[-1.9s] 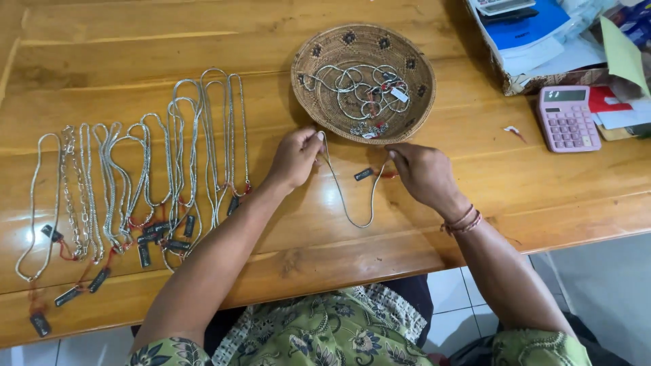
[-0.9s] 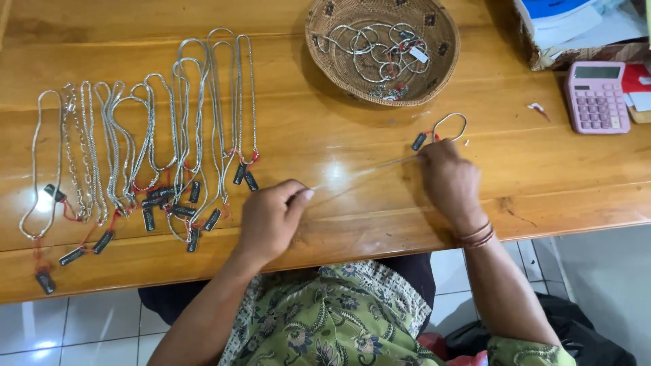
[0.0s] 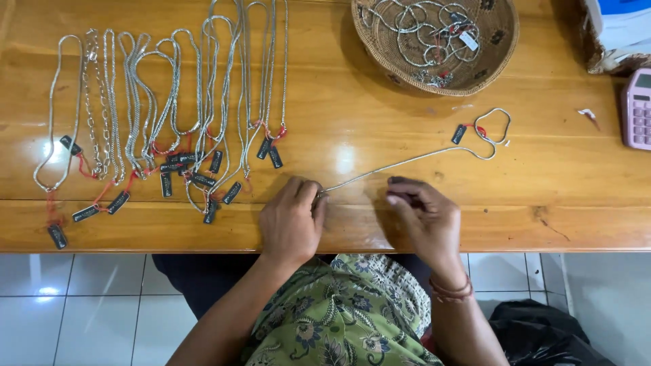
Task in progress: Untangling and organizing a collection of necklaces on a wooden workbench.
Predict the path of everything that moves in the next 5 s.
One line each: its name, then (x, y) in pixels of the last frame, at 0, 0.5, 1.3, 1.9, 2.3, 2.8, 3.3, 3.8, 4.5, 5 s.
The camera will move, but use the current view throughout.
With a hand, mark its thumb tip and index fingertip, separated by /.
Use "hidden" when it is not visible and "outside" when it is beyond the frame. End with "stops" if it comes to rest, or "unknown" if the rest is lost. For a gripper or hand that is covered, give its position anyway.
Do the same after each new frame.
left hand: (328, 198)/(318, 194) (321, 201)/(314, 197) (328, 231)/(318, 203) (325, 229)/(318, 200) (326, 231)/(321, 196) (325, 225)/(319, 201) (321, 212)/(314, 212) stops
right hand: (388, 199)/(390, 188) (346, 190)/(344, 184) (323, 193)/(323, 195) (352, 189)/(346, 190) (359, 187)/(353, 189) (366, 181)/(364, 184) (362, 189)/(358, 185) (326, 205)/(324, 197) (345, 196)/(343, 193) (336, 196)/(334, 190)

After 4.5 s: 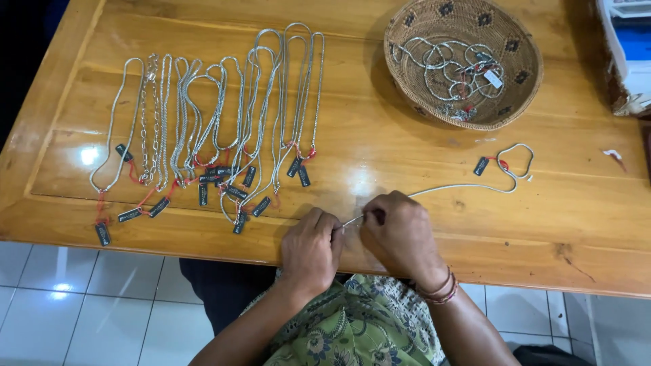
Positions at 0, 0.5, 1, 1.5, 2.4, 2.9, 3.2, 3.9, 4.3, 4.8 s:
silver chain necklace with tag: (450, 186) (449, 187) (452, 190) (451, 191) (445, 195) (442, 197) (405, 219) (413, 218) (411, 218) (400, 220)
left hand: (342, 230)/(336, 232) (342, 231)/(335, 233) (338, 234)/(331, 236) (336, 239)/(328, 243) (324, 249)/(316, 256) (318, 253)/(311, 260) (309, 256)/(302, 265) (296, 261)/(291, 266) (283, 269)/(276, 276) (262, 274)/(256, 284)
right hand: (367, 219)/(365, 216) (359, 218)/(356, 213) (345, 229)/(342, 225) (349, 229)/(346, 225) (380, 216)/(371, 219) (399, 216)/(391, 222) (418, 206)/(415, 213) (427, 212)/(426, 211) (442, 212)/(438, 207) (445, 209)/(442, 203)

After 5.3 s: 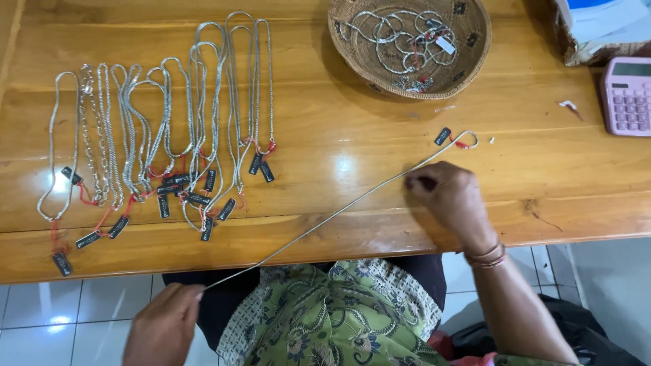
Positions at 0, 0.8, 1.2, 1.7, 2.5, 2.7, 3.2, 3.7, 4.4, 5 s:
silver chain necklace with tag: (346, 207) (328, 218) (318, 224) (336, 218) (325, 230) (326, 230) (315, 238) (339, 224) (352, 228) (344, 237)
small maroon polishing cloth: hidden hidden hidden (417, 187) (417, 186) (358, 217) (387, 205) (451, 173) (444, 177) (417, 176)
left hand: (198, 299)/(204, 290) (178, 304)/(178, 295) (144, 317)/(155, 309) (364, 133)/(370, 133) (313, 236)/(308, 241) (310, 236)/(306, 239) (298, 243)/(295, 250) (324, 237)/(329, 225) (343, 232)/(335, 238) (338, 243)/(328, 249)
right hand: (412, 184)/(409, 178) (348, 203)/(346, 214) (408, 178)/(409, 174) (421, 190)/(422, 180) (409, 188)/(401, 187) (358, 214)/(354, 219) (391, 201)/(382, 208) (454, 175)/(452, 168) (441, 178)/(435, 170) (416, 175)/(412, 171)

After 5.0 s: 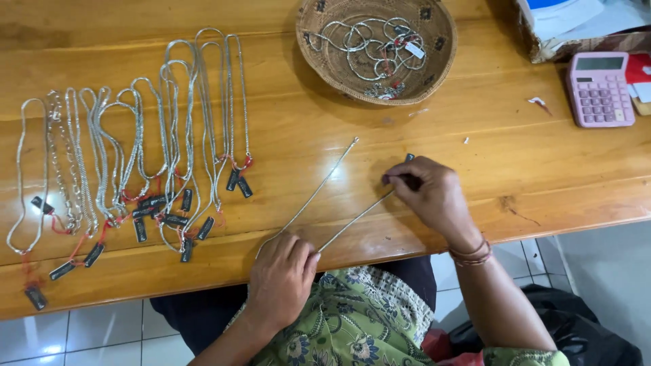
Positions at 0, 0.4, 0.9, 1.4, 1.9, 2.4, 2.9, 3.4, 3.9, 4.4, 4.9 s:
silver chain necklace with tag: (323, 247) (277, 252) (265, 252) (274, 254) (275, 259) (276, 227) (301, 228) (337, 204) (340, 197) (342, 196) (336, 200)
small maroon polishing cloth: (392, 181) (308, 201) (344, 170) (376, 142) hidden hidden hidden hidden hidden hidden hidden
left hand: (318, 253)/(308, 260) (292, 267)/(280, 243) (297, 279)/(278, 245) (288, 277)/(276, 245) (276, 278)/(273, 269) (244, 275)/(241, 267) (252, 275)/(251, 266) (288, 239)/(282, 227) (295, 257)/(289, 234) (294, 259)/(288, 238) (292, 260)/(286, 239)
right hand: (391, 180)/(386, 176) (308, 201)/(302, 201) (307, 196)/(304, 201) (380, 141)/(368, 134) (409, 195)/(409, 190) (348, 149)/(336, 140) (389, 155)/(387, 162) (404, 143)/(408, 137) (428, 163)/(426, 156) (424, 146)/(432, 147) (425, 140)/(433, 137)

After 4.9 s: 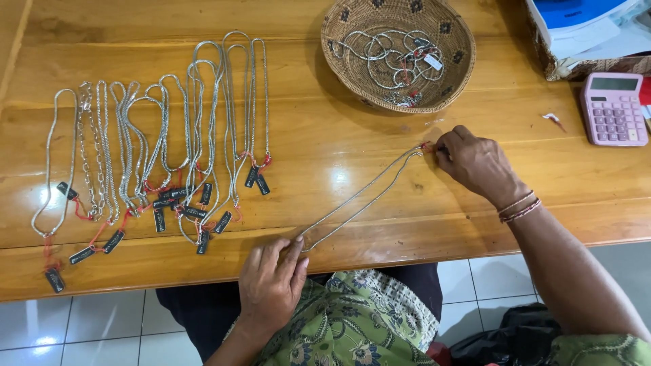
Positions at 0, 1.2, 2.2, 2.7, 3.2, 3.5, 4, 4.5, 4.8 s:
silver chain necklace with tag: (358, 199) (376, 192) (376, 192) (376, 192) (376, 192) (376, 192) (365, 201) (362, 200) (360, 199)
small maroon polishing cloth: hidden (374, 211) (354, 228) (351, 230) (362, 230) (379, 224) hidden hidden hidden
left hand: (306, 258)/(301, 236) (354, 231)/(357, 223) (347, 229)/(347, 229) (342, 229)/(340, 228) (353, 232)/(348, 230) (367, 241)/(367, 237) (312, 255)/(306, 237) stops
right hand: (439, 149)/(447, 147) (368, 221)/(367, 197) (359, 215)/(356, 218) (353, 238)/(353, 230) (364, 236)/(366, 221) (382, 222)/(387, 218) (436, 178)/(421, 152) (443, 173)/(423, 152) (441, 173)/(421, 143)

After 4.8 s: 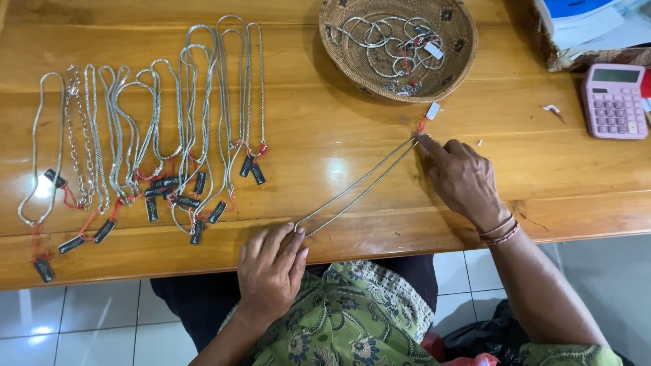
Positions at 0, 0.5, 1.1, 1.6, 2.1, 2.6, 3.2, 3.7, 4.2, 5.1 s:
silver chain necklace with tag: (358, 189) (356, 184) (345, 182) (334, 176) (334, 175) (337, 171) (346, 170) (348, 175) (345, 174) (339, 180)
small maroon polishing cloth: hidden (438, 152) (331, 223) (331, 210) (339, 208) (323, 205) (340, 197) (349, 204) (351, 202) (324, 220)
left hand: (306, 249)/(303, 229) (307, 246)/(305, 228) (325, 270)/(313, 234) (323, 263)/(311, 235) (323, 264)/(310, 235) (322, 263)/(309, 235) (317, 252)/(308, 237) (312, 231)/(300, 230) (316, 228)/(306, 227) (310, 228)/(306, 231)
right hand: (440, 165)/(420, 134) (434, 158)/(436, 136) (326, 225)/(322, 226) (333, 211)/(325, 210) (339, 213)/(333, 212) (318, 204)/(315, 210) (337, 198)/(340, 201) (352, 206)/(348, 200) (354, 200)/(348, 194) (319, 224)/(318, 218)

